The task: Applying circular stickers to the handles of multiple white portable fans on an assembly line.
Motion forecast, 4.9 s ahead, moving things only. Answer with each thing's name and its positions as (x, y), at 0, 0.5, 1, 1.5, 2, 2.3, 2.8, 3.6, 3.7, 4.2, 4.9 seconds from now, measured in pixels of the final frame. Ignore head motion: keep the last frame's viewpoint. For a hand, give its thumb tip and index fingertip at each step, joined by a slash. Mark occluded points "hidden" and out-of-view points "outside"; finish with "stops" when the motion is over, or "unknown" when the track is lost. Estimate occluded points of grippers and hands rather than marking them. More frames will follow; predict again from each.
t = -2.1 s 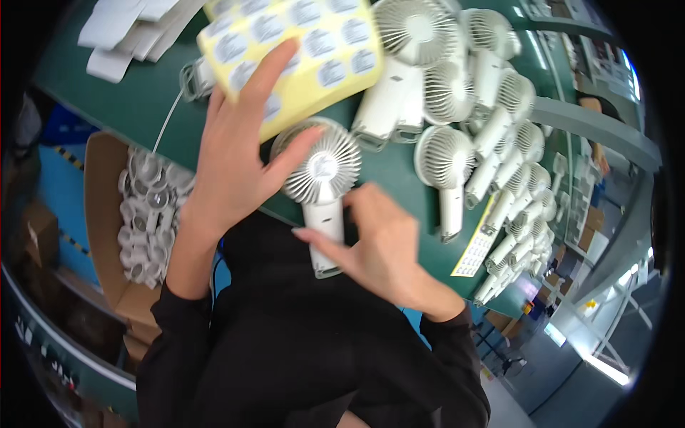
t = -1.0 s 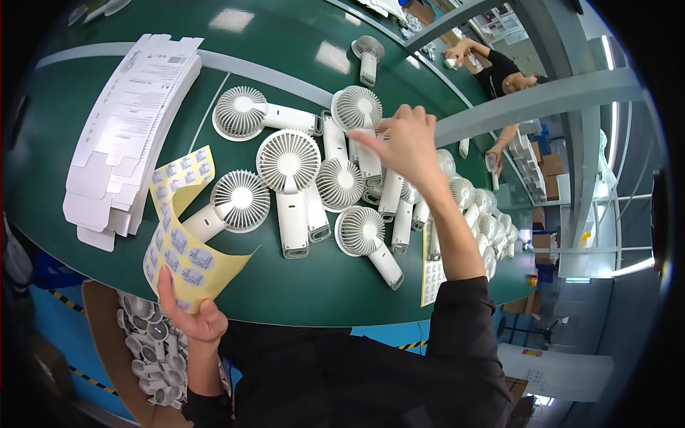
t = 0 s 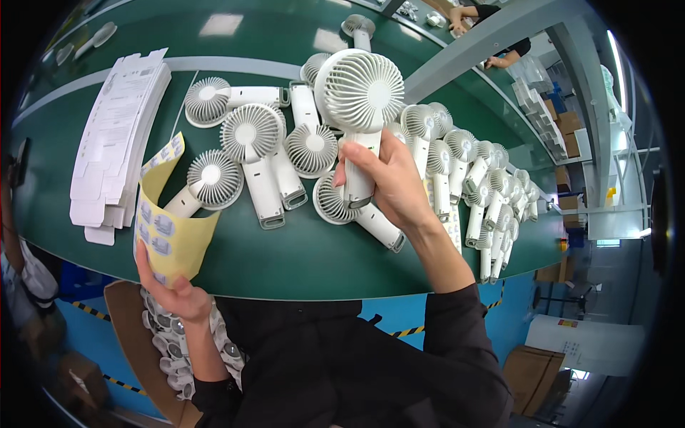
yellow sticker sheet: (169, 225) (95, 256) (169, 220) (171, 215) (170, 213) (164, 209) (170, 205) (177, 200) (177, 198) (169, 206) (177, 215)
white portable fan: (361, 118) (272, 202) (259, 259) (227, 270) (227, 270) (227, 270) (239, 257) (234, 257) (235, 257) (242, 254) (316, 21)
round label sticker: hidden hidden hidden hidden (196, 236) (227, 239) (231, 240) (230, 241) (229, 240) (236, 249) hidden
left hand: (171, 270)/(135, 246) (117, 310)/(58, 312) (200, 270)/(170, 248) (191, 261)/(182, 249) (180, 241)/(175, 227) (192, 236)/(148, 204) unknown
right hand: (347, 145)/(343, 138) (279, 245)/(276, 220) (274, 275)/(279, 252) (219, 252)/(204, 241) (220, 232)/(200, 229) (239, 235)/(235, 228) (238, 235)/(241, 230) (230, 233)/(229, 215) (227, 228)/(225, 211) (259, 279)/(276, 253) (308, 31)/(317, 35)

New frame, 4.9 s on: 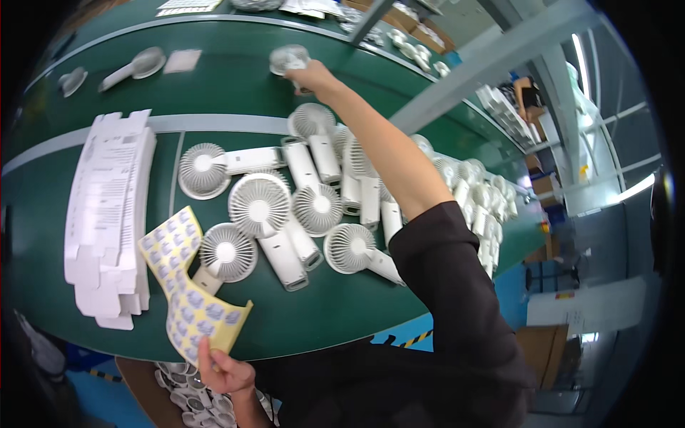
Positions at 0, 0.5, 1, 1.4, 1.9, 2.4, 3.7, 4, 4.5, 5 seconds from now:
yellow sticker sheet: (190, 291) (198, 286) (190, 300) (192, 293) (191, 289) (194, 285) (187, 295) (183, 359) (269, 319) (278, 308)
white portable fan: (291, 65) (249, 70) (521, 171) (509, 217) (496, 194) hidden hidden hidden hidden hidden
white portable fan: (138, 67) (138, 67) (138, 67) (138, 67) (138, 67) (138, 67) (402, 91) (377, 246) (343, 302) (346, 326)
round label sticker: hidden hidden hidden hidden hidden hidden hidden hidden (301, 310) (336, 311)
left hand: (212, 354)/(195, 337) (225, 350)/(215, 332) (210, 353)/(200, 338) (212, 344)/(201, 331) (211, 339)/(200, 329) (220, 344)/(212, 328) (208, 357)/(188, 335) (216, 400)/(162, 399) (268, 373)/(241, 350) (303, 347)/(294, 325)
right hand: (283, 75)/(291, 78) (256, 90)/(263, 86) (504, 181)/(517, 180) (501, 219)/(506, 228) (492, 202)/(497, 206) (387, 126)/(387, 117) (381, 73)/(374, 74) (365, 278)/(363, 248) (338, 327)/(348, 312) (354, 322)/(369, 307)

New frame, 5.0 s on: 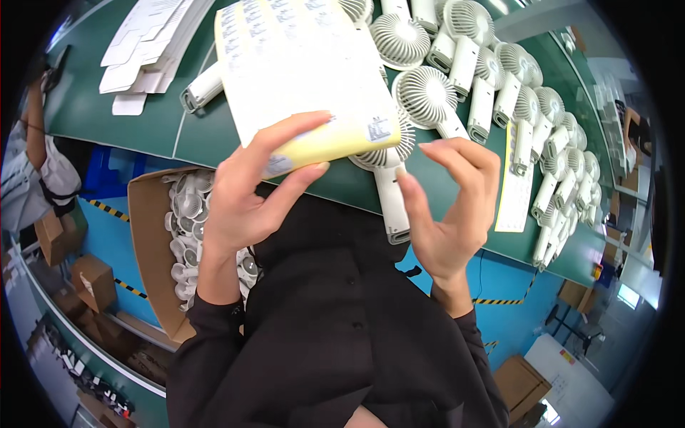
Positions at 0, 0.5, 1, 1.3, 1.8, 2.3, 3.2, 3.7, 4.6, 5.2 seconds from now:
yellow sticker sheet: (305, 86) (299, 70) (313, 67) (313, 68) (310, 68) (298, 59) (354, 48) (315, 47) (332, 40) hidden
white portable fan: (385, 163) (385, 163) (380, 153) (379, 150) (379, 150) (387, 147) (537, 187) stops
white portable fan: (432, 109) (432, 109) (432, 109) (432, 109) (432, 109) (432, 109) (432, 109) (432, 109) (397, 153) (391, 156)
round label sticker: (380, 129) (331, 177) (383, 134) (383, 133) (381, 134) (375, 131) hidden hidden hidden hidden
round label sticker: hidden hidden hidden hidden hidden hidden (407, 124) (354, 116) (428, 142) (398, 131)
left hand: (313, 168)/(314, 114) (295, 141)/(298, 91) (355, 125)/(313, 54) (355, 124)/(314, 55) (354, 125)/(315, 54) (328, 125)/(282, 61) (339, 137)/(336, 86) (299, 130)/(305, 110) (383, 112)/(363, 34) unknown
right hand: (397, 168)/(429, 143) (355, 201)/(349, 173) (394, 135)/(400, 128) (393, 134)/(400, 129) (391, 133)/(396, 120) (369, 178)/(412, 132) (481, 166)/(507, 145) (367, 140)/(370, 102) (414, 173)/(433, 138) (407, 134)/(411, 128)

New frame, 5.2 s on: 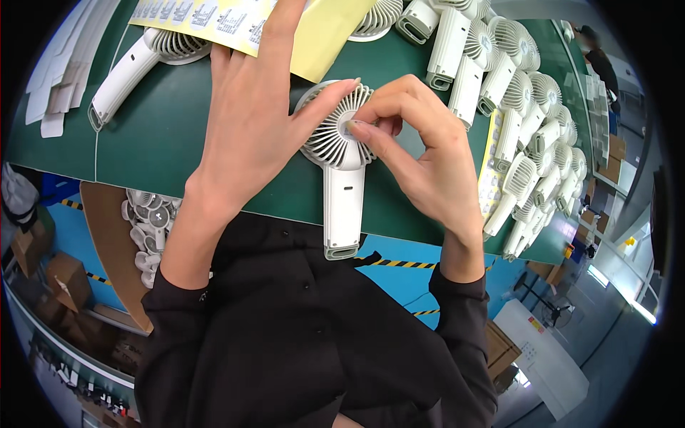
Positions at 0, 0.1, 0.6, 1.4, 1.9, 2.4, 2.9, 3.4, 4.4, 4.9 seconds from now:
yellow sticker sheet: hidden hidden hidden outside (180, 44) outside (250, 4) outside (231, 18) (210, 39)
white portable fan: (341, 153) (342, 154) (341, 154) (340, 149) (469, 196) (488, 203) stops
white portable fan: (454, 21) (454, 21) (454, 21) (454, 21) (454, 21) (454, 21) (454, 21) (454, 21) (460, 8) (499, 25)
right hand: (362, 130)/(368, 122) (361, 132)/(366, 124) (359, 133)/(364, 124) (343, 140)/(410, 93) (464, 222)/(496, 219) (487, 196)/(516, 190) (337, 106)/(380, 24) (253, 191)/(229, 164) (438, 22)/(508, 7) (468, 46)/(557, 51)

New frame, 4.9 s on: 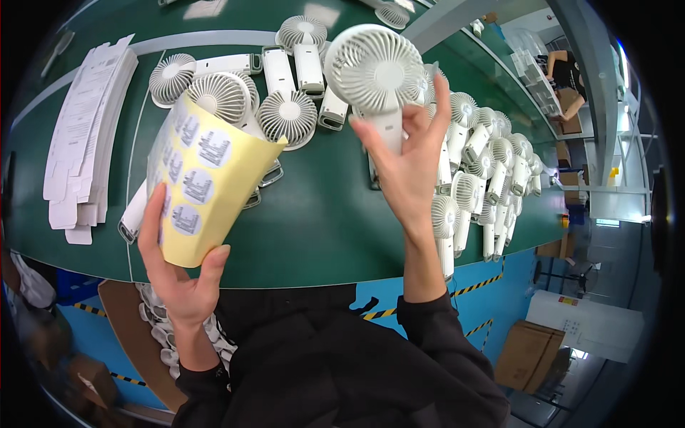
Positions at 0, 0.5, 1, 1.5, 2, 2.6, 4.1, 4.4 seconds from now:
yellow sticker sheet: (203, 182) (248, 137) (241, 139) (212, 151) (185, 159) (167, 147) (177, 129) (153, 126)
white portable fan: (377, 94) (314, 208) (315, 212) (373, 197) (376, 177) (332, 181) (332, 197) (332, 197)
white portable fan: hidden hidden hidden hidden hidden hidden (480, 38) (487, 55)
round label sticker: (435, 70) (341, 169) (349, 182) (384, 171) (430, 158) hidden hidden hidden
left hand: (223, 247)/(150, 191) (295, 204)/(247, 144) (295, 198)/(265, 144) (228, 201)/(159, 164) (202, 209)/(132, 179) (256, 222)/(158, 150) (224, 202)/(122, 161) (187, 196)/(105, 177)
right hand: (362, 122)/(433, 79) (305, 237)/(345, 176) (314, 239)/(352, 188) (380, 229)/(412, 176) (372, 216)/(435, 166) (349, 239)/(396, 148) (404, 189)/(456, 148) (461, 44)/(478, 31)

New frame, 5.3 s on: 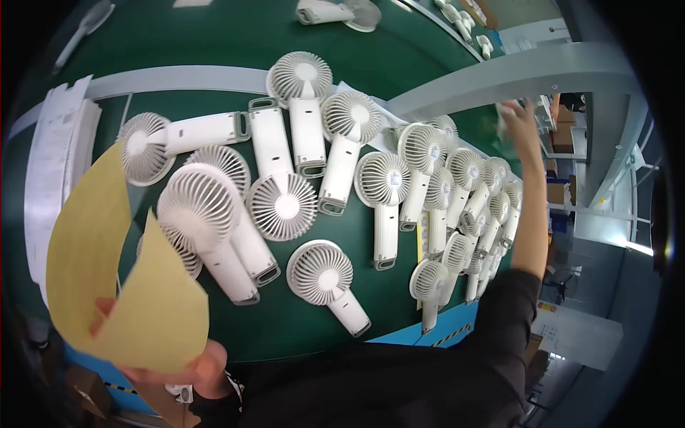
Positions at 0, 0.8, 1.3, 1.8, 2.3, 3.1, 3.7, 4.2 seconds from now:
yellow sticker sheet: (123, 278) (87, 257) (90, 244) (101, 257) (236, 237) (310, 276) (312, 286) (314, 245)
white portable fan: (327, 284) (327, 284) (327, 284) (327, 284) (326, 287) (312, 306) (311, 307) (313, 300)
white portable fan: (505, 128) (277, 123) (279, 127) (279, 127) hidden hidden hidden hidden
white portable fan: (345, 13) (345, 13) (378, 28) (342, 120) (344, 197) hidden hidden hidden
round label sticker: hidden (263, 127) (330, 88) (389, 63) (386, 252) (311, 292) stops
left hand: (203, 352)/(99, 308) (135, 331)/(67, 286) (145, 320)/(76, 281) (136, 331)/(65, 280) (295, 280)/(250, 253) (328, 280)/(247, 256) (328, 290)/(243, 252) (309, 251)/(274, 210)
right hand: (505, 112)/(522, 96) (304, 186)/(276, 127) (356, 23)/(401, 15) (341, 136)/(398, 65) (349, 288)/(388, 256) (319, 291)/(320, 287) stops

